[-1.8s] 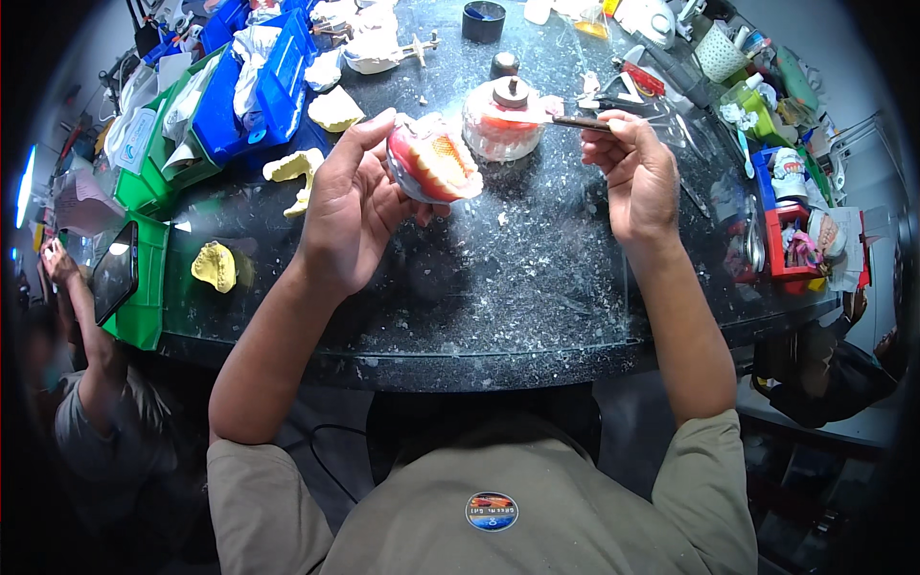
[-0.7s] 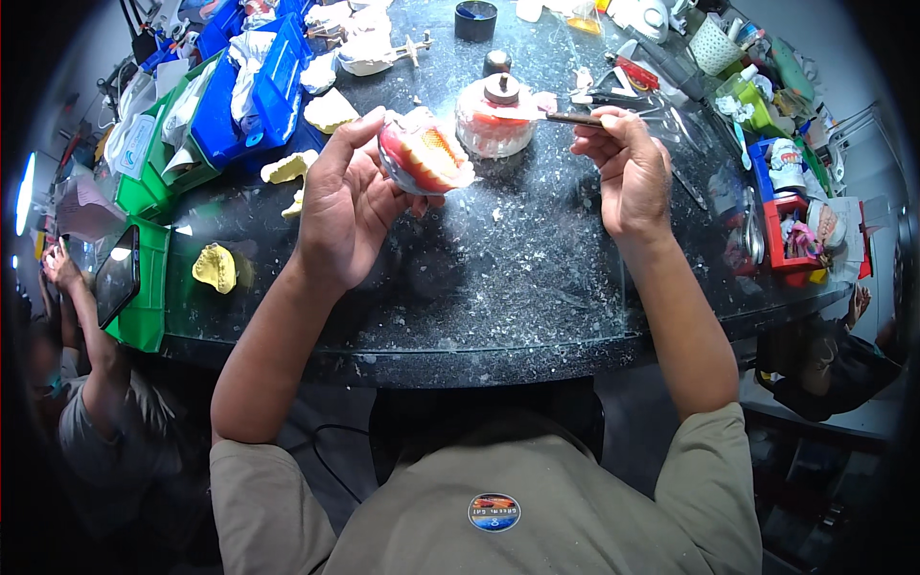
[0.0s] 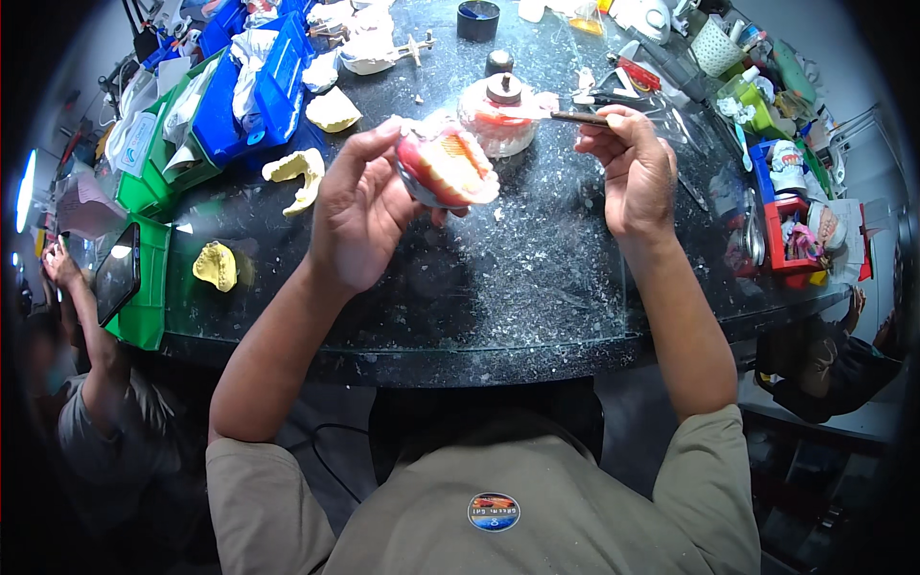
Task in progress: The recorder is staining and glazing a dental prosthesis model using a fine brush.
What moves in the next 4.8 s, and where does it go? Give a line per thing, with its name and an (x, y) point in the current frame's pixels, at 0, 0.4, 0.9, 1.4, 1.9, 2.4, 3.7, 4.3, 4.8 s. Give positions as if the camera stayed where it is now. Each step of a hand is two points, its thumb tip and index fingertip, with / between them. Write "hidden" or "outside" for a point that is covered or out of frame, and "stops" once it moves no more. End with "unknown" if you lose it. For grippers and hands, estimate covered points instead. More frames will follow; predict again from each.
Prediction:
pink wax denture on a dental cast: (446, 164) (452, 167) (445, 167) (450, 164) (448, 161) (446, 162) (433, 148) stops
metal wax knife with dark handle: (581, 118) (578, 117) (574, 117) (585, 118) (585, 117) (583, 100) (585, 87) (584, 86) (573, 100)
left hand: (377, 127)/(439, 133) (384, 127)/(445, 133) (377, 124)/(442, 133) (380, 123)/(444, 132) (376, 119)/(446, 131) (380, 125)/(445, 129) (367, 111)/(431, 122) (365, 109)/(429, 124) (366, 112)/(418, 120)
right hand: (617, 118)/(606, 116) (615, 117)/(602, 115) (615, 115)/(600, 109) (620, 116)/(609, 114) (620, 117)/(608, 113) (624, 108)/(606, 99) (632, 102)/(611, 90) (629, 98)/(614, 89) unknown

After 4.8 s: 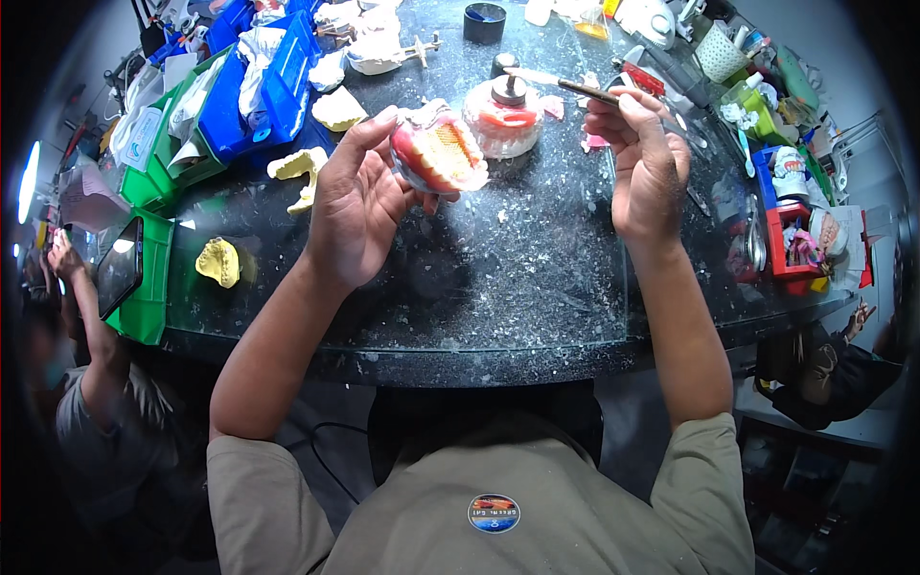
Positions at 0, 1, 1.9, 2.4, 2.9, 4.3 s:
metal wax knife with dark handle: (576, 104) (547, 139) (555, 144) (590, 96) (587, 94) (585, 121)

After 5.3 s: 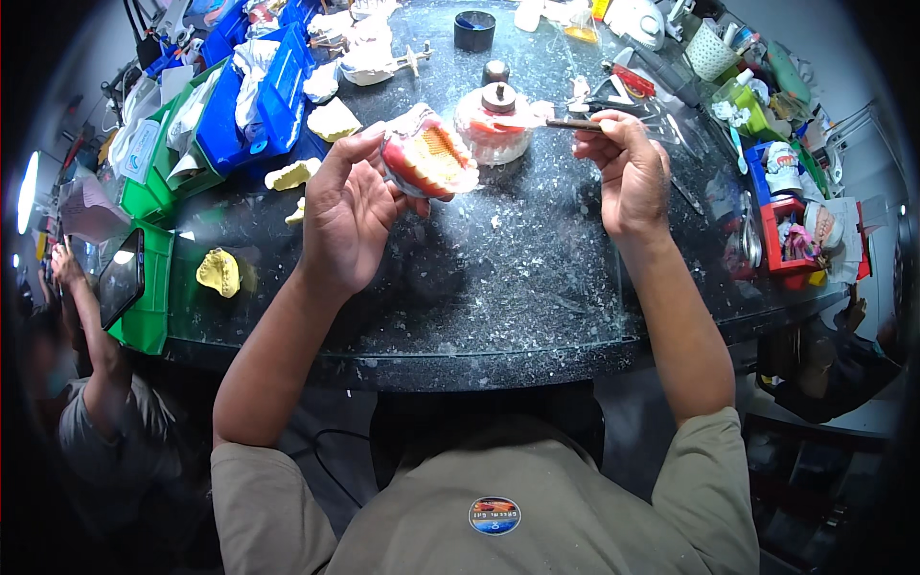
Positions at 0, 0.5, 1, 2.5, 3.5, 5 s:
metal wax knife with dark handle: (575, 125) (581, 98) (577, 90) (554, 127) (549, 147) (577, 96)
right hand: (615, 121)/(599, 115) (622, 110)/(609, 102) (620, 104)/(606, 93) (601, 126)/(579, 115) (582, 146)/(566, 131) (620, 108)/(605, 97)

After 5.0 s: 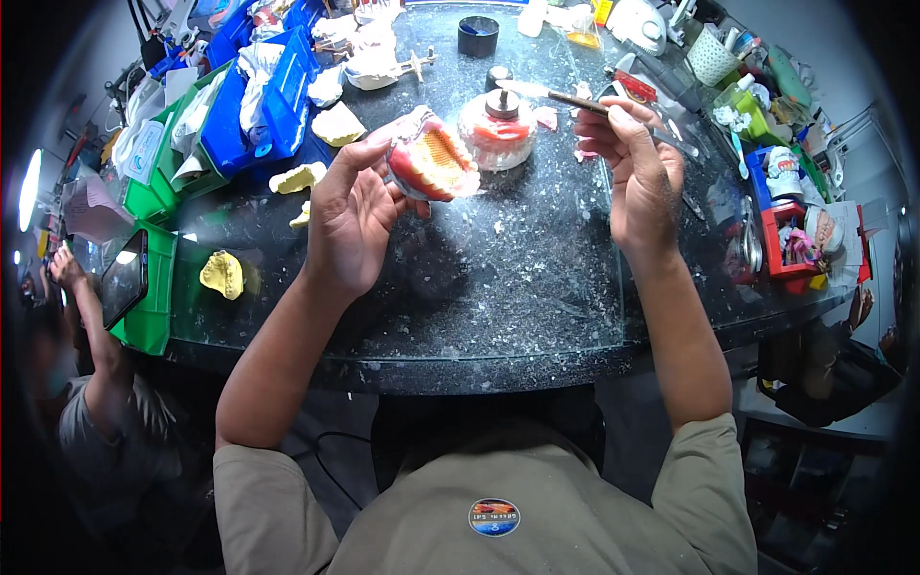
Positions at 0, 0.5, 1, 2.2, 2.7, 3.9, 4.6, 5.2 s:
pink wax denture on a dental cast: (431, 157) (432, 156) (432, 157) (451, 169) stops
metal wax knife with dark handle: (579, 102) (581, 101) (580, 101) (579, 129) (578, 129) (578, 129) (578, 131) (582, 114)
left hand: (366, 135)/(418, 124) (369, 139)/(409, 132) (365, 137)/(416, 125) (385, 157)/(439, 136) stops
right hand: (621, 114)/(607, 103) (623, 115)/(609, 103) (623, 115)/(609, 102) (614, 127)/(604, 124) (616, 128)/(600, 123) (616, 127)/(601, 122) (615, 128)/(598, 124) (619, 119)/(607, 113)

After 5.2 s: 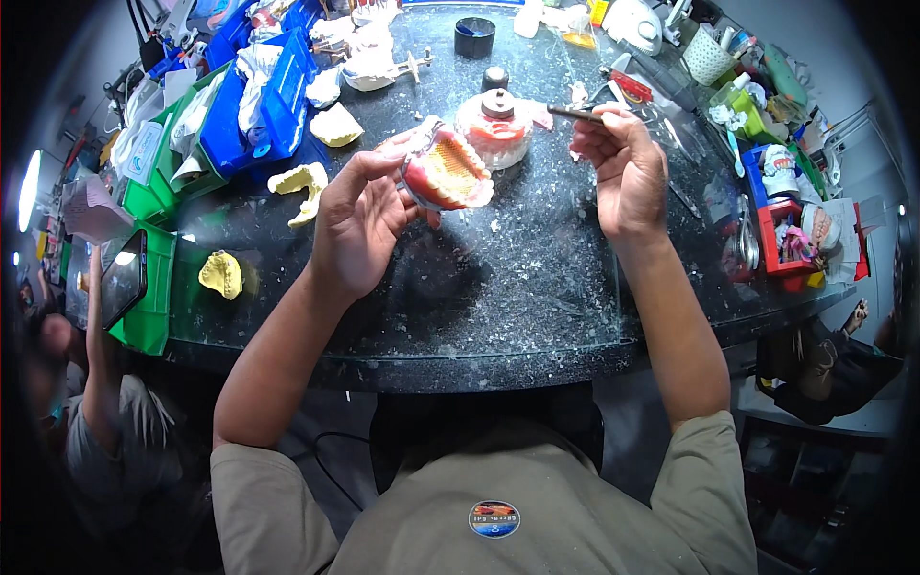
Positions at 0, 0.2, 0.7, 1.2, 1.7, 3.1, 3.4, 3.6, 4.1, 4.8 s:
pink wax denture on a dental cast: (446, 167) (437, 158) (434, 155) (433, 153) (432, 153) (431, 147) stops
metal wax knife with dark handle: (576, 114) (574, 99) (572, 100) (572, 100) (573, 101) (546, 147) (550, 145) (550, 145) (557, 138) (560, 134)
left hand: (380, 152)/(433, 137) (371, 139)/(425, 129) (363, 137)/(420, 129) (362, 139)/(418, 127) (362, 139)/(416, 125) (367, 149)/(407, 117) (368, 150)/(405, 115) (367, 151)/(403, 115) (369, 144)/(407, 110) (361, 128)/(415, 119)
right hand: (613, 118)/(601, 112) (615, 110)/(600, 100) (614, 110)/(594, 102) (616, 111)/(594, 100) (614, 112)/(601, 102) (577, 143)/(560, 133) (580, 143)/(563, 132) (582, 142)/(565, 131) (588, 138)/(571, 128) (592, 135)/(579, 122)

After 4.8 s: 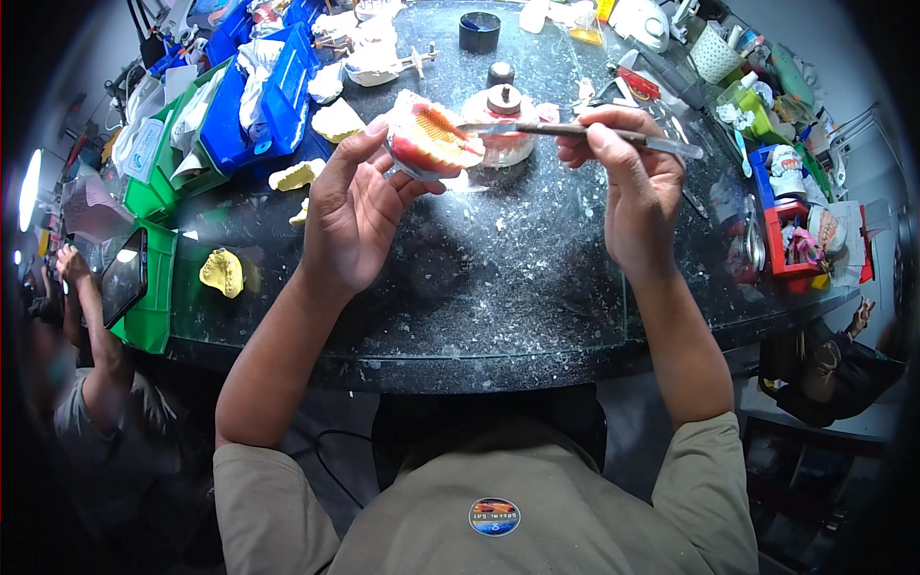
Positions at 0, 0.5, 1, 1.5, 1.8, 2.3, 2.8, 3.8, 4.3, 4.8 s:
metal wax knife with dark handle: (568, 131) (584, 99) (583, 98) (588, 127) (586, 127) (584, 127) (583, 126) (579, 126) (585, 109) (585, 96)
right hand: (601, 132)/(587, 119) (624, 110)/(608, 99) (624, 111)/(607, 96) (624, 126)/(608, 122) (620, 126)/(610, 123) (620, 126)/(611, 124) (620, 125)/(610, 125) (614, 125)/(602, 123) (625, 115)/(605, 107) (628, 108)/(613, 97)

